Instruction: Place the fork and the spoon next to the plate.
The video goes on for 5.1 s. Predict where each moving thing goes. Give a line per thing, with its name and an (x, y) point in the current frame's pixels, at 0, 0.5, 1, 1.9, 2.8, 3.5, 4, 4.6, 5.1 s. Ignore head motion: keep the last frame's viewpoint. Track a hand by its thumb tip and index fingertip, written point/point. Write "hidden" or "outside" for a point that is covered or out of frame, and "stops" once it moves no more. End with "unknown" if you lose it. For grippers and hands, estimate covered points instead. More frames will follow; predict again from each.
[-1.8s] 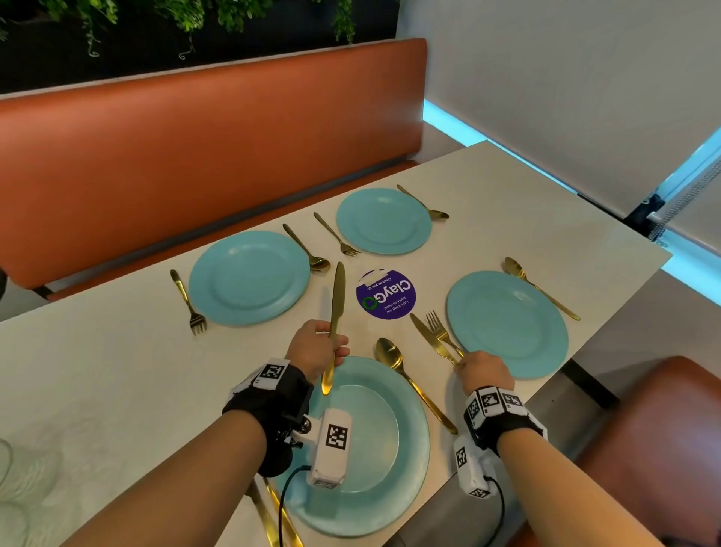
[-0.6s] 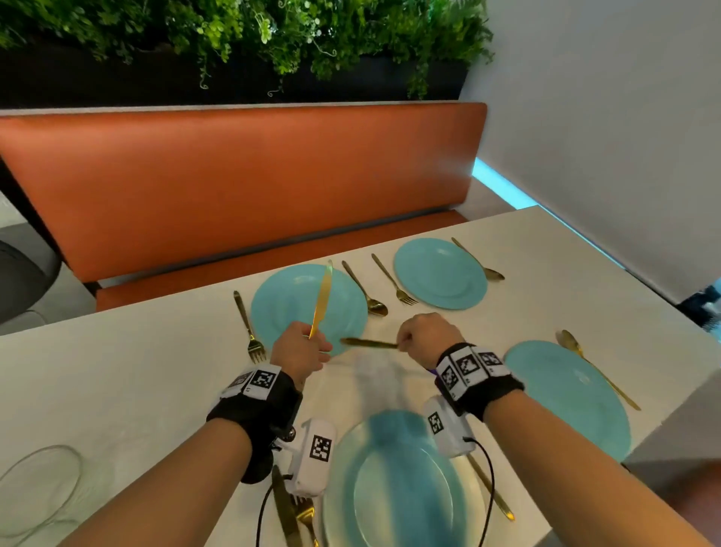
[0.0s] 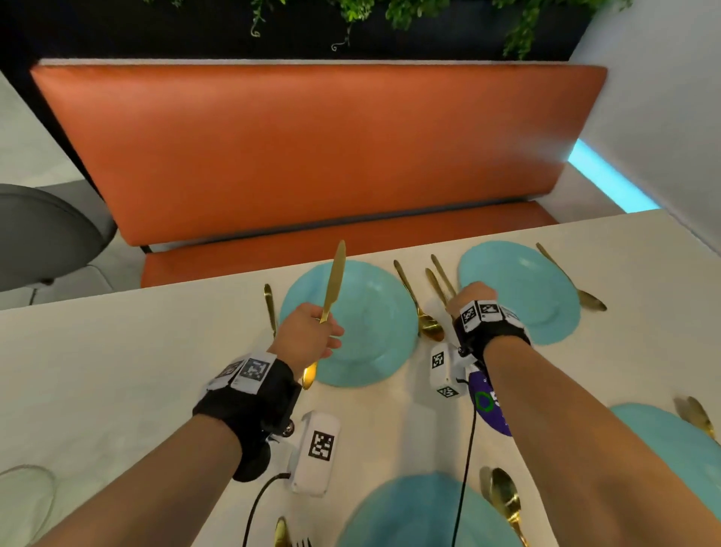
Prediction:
gold table knife: (326, 314) (329, 312) (327, 316) (353, 358) (248, 386) (238, 335) (257, 322) (256, 322) (263, 344)
left hand: (332, 318)/(336, 319) (335, 314)/(336, 312) (331, 317)/(334, 317) (338, 369)/(348, 356) (179, 347)/(169, 329) (148, 329)/(151, 322) (155, 328)/(161, 321) (157, 330)/(163, 321) (206, 380)/(214, 365)
right hand: (456, 310)/(459, 316) (449, 295)/(453, 295) (447, 288)/(451, 295) (374, 351)/(361, 339) (245, 399)/(271, 388) (237, 339)/(253, 330) (266, 315)/(262, 324) (264, 318)/(261, 326) (257, 429)/(280, 427)

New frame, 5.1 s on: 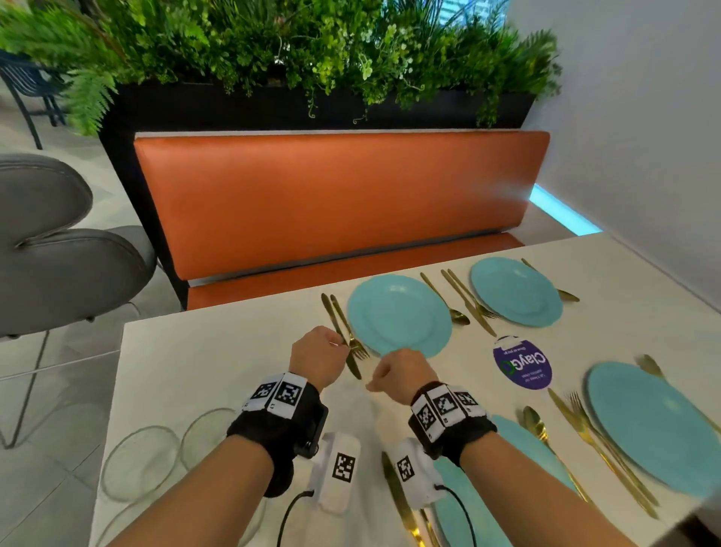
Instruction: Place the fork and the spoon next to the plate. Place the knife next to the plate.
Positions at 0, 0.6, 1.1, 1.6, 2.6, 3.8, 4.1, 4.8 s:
clear drinking glass: (133, 528) (133, 528) (133, 528) (150, 541) (340, 468) (511, 306) (514, 310) (532, 329)
clear drinking glass: (246, 519) (246, 519) (246, 519) (233, 515) (461, 445) (621, 331) (624, 331) (620, 326)
left hand: (342, 340)/(338, 335) (369, 522)/outside outside outside/(132, 527) (375, 528)/(330, 434) (529, 330)/(497, 299) (535, 334)/(503, 305) (554, 354)/(518, 318)
right hand: (367, 381)/(378, 382) (383, 483)/(387, 470) outside/(286, 485) outside/(262, 476) (433, 478)/(469, 428) (593, 335)/(622, 342) (594, 334)/(623, 344) (601, 340)/(640, 341)

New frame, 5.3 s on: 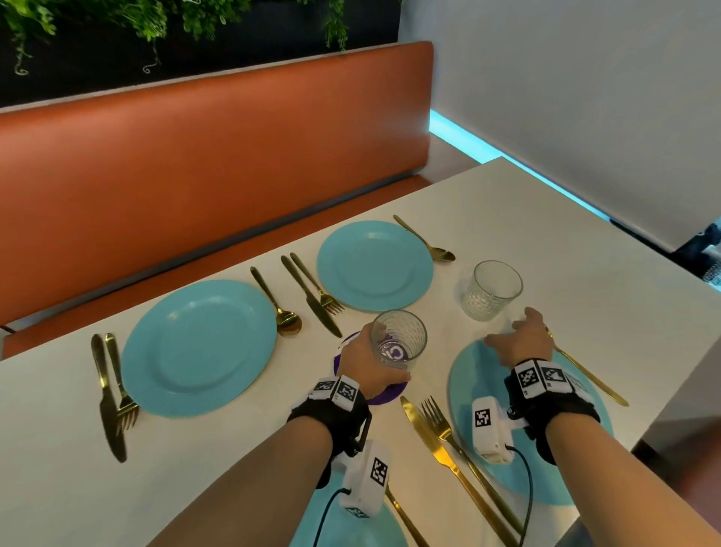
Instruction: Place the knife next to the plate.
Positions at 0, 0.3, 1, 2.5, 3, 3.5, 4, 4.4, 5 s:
clear drinking glass: outside outside outside outside outside (73, 463) (135, 434) (150, 428) (164, 434)
clear drinking glass: outside outside outside outside (61, 524) (292, 397) (327, 382) (334, 377) (332, 380)
left hand: (411, 370)/(383, 322) (411, 368)/(381, 322) (225, 513)/(235, 483) outside outside (118, 498)/(98, 435) (180, 468)/(150, 410) (187, 462)/(163, 403) (204, 468)/(169, 413)
right hand: (486, 337)/(527, 313) (487, 345)/(523, 318) (355, 473)/(366, 449) outside outside/(108, 486) (268, 435)/(320, 388) (299, 416)/(346, 378) (306, 412)/(356, 371) (324, 433)/(380, 367)

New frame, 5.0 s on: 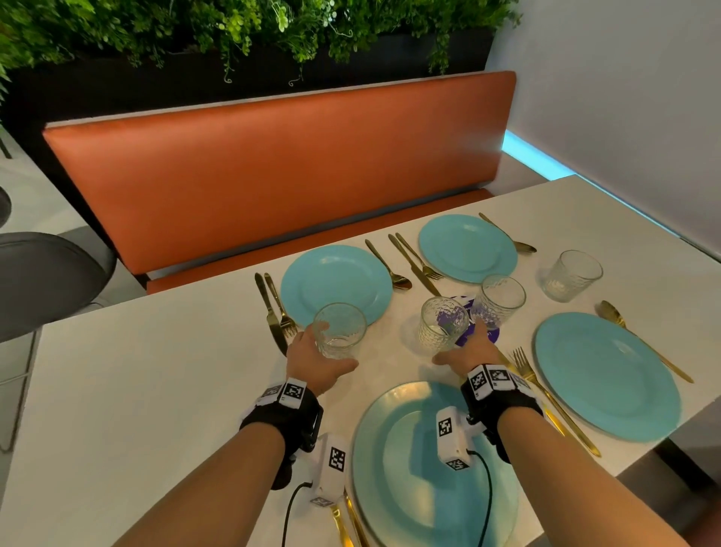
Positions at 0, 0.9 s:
clear drinking glass: (338, 332) (331, 372)
left hand: (359, 362)/(326, 327) (347, 398)/(324, 354)
right hand: (437, 360)/(479, 320) (455, 405)/(502, 365)

